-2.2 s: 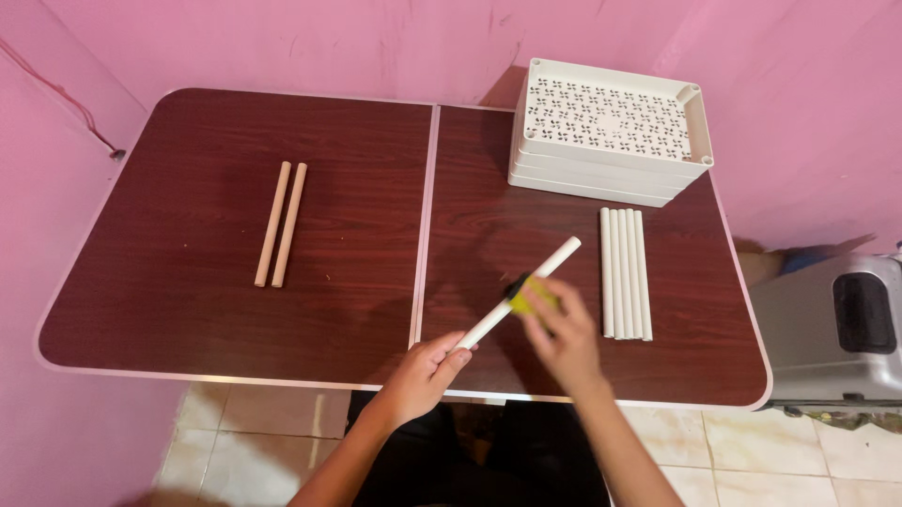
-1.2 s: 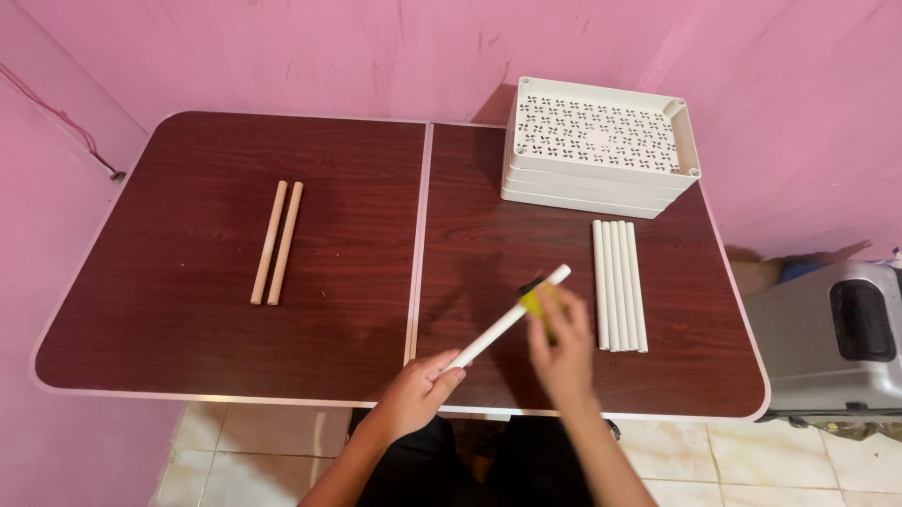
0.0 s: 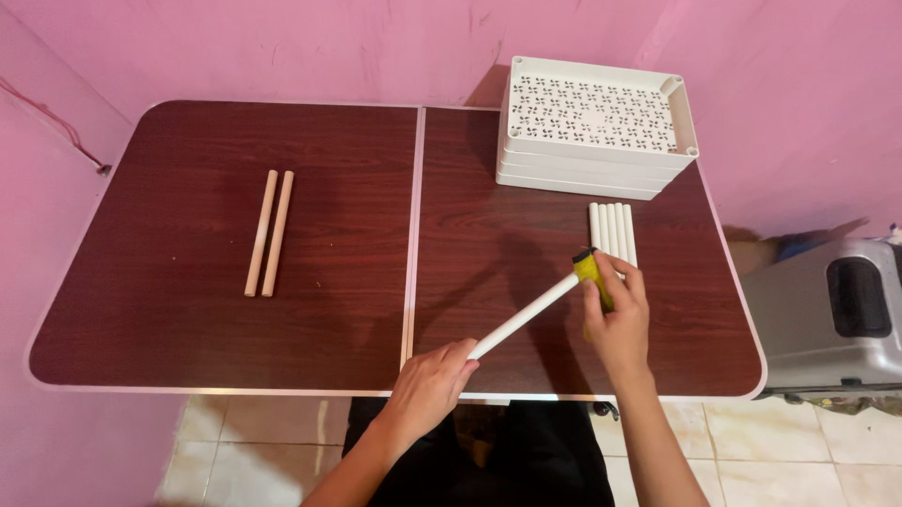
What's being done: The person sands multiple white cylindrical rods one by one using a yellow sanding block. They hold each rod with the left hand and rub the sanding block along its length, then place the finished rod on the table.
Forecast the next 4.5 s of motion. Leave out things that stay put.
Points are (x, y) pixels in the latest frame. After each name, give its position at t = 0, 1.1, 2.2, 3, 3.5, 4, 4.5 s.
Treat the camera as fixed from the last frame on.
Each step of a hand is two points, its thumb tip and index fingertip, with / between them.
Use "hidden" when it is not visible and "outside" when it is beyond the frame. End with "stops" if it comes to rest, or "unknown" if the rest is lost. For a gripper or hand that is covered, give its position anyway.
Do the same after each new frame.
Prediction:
white cylindrical rod: (519, 318) (516, 319) (495, 322) (507, 314) (503, 320) (499, 324) (510, 320)
yellow sanding block: (592, 280) (514, 329) (523, 316) (505, 334) (534, 312) (541, 303) (523, 323)
right hand: (586, 284)/(595, 251) (511, 343)/(506, 318) (517, 315)/(521, 294) (499, 336)/(502, 316) (525, 309)/(530, 289) (535, 301)/(541, 279) (521, 330)/(520, 308)

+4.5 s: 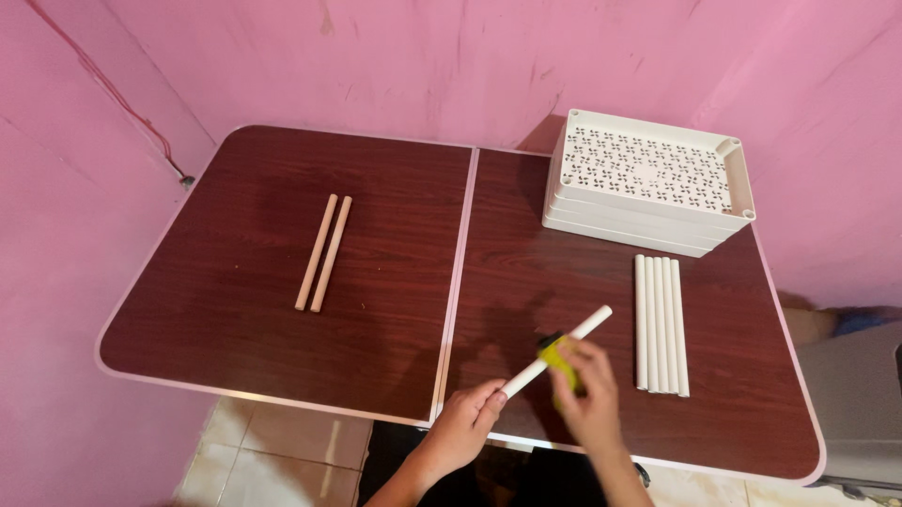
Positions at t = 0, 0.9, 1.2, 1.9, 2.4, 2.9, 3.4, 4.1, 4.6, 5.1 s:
white cylindrical rod: (547, 359) (547, 354) (544, 348) (549, 351) (542, 362) (535, 369) (520, 365) (529, 338) (532, 343) (555, 344)
yellow sanding block: (560, 363) (571, 351) (550, 355) (538, 369) (565, 350) (587, 352) (574, 342) (558, 330) (604, 316) (593, 331)
left hand: (505, 395)/(513, 392) (501, 398)/(513, 417) (493, 393)/(504, 412) (507, 397)/(510, 409) (514, 397)/(512, 389) (500, 400)/(501, 391) (490, 392)/(493, 378) (489, 373)/(492, 354) (481, 373)/(489, 357) (508, 391)/(511, 406)
right hand: (557, 371)/(558, 348) (566, 352)/(575, 332) (548, 364)/(550, 343) (534, 379)/(536, 358) (555, 358)/(555, 334) (579, 352)/(582, 328) (565, 343)/(571, 317) (550, 334)/(554, 307) (599, 316)/(608, 287) (590, 343)/(592, 317)

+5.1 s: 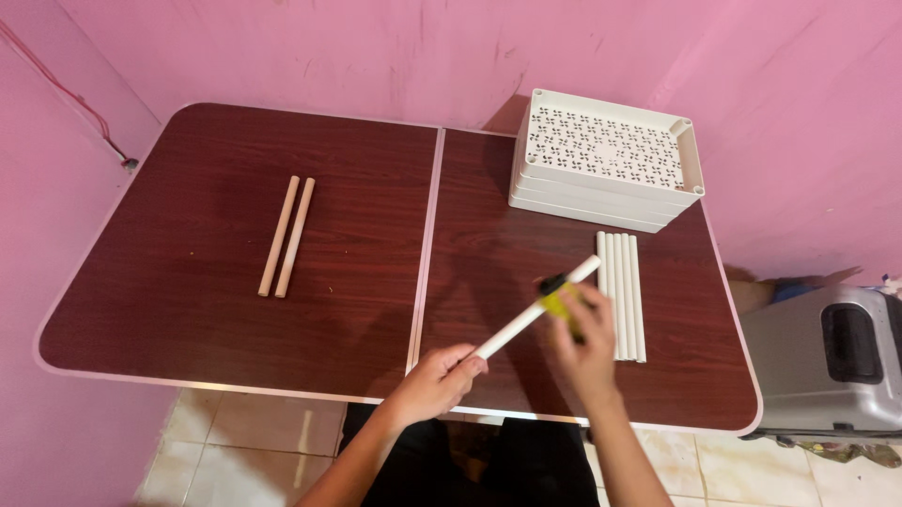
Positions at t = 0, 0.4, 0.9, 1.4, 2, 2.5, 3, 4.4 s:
white cylindrical rod: (524, 318) (515, 320) (471, 328) (424, 324) (329, 274) (315, 243) (306, 209) (320, 231)
yellow sanding block: (561, 304) (522, 335) (522, 269) (447, 303) (464, 305) (467, 307) (465, 307) (561, 341)
left hand: (480, 367)/(484, 381) (474, 358)/(484, 390) (443, 369)/(446, 400) (401, 358)/(390, 355) (330, 321)/(319, 306) (324, 289)/(308, 277) (310, 249)/(302, 246) (501, 304)/(500, 288)
right hand: (558, 316)/(560, 290) (521, 346)/(523, 326) (521, 278)/(523, 253) (444, 313)/(441, 290) (457, 295)/(457, 275) (464, 294)/(462, 278) (462, 295)/(460, 278) (561, 325)/(563, 306)

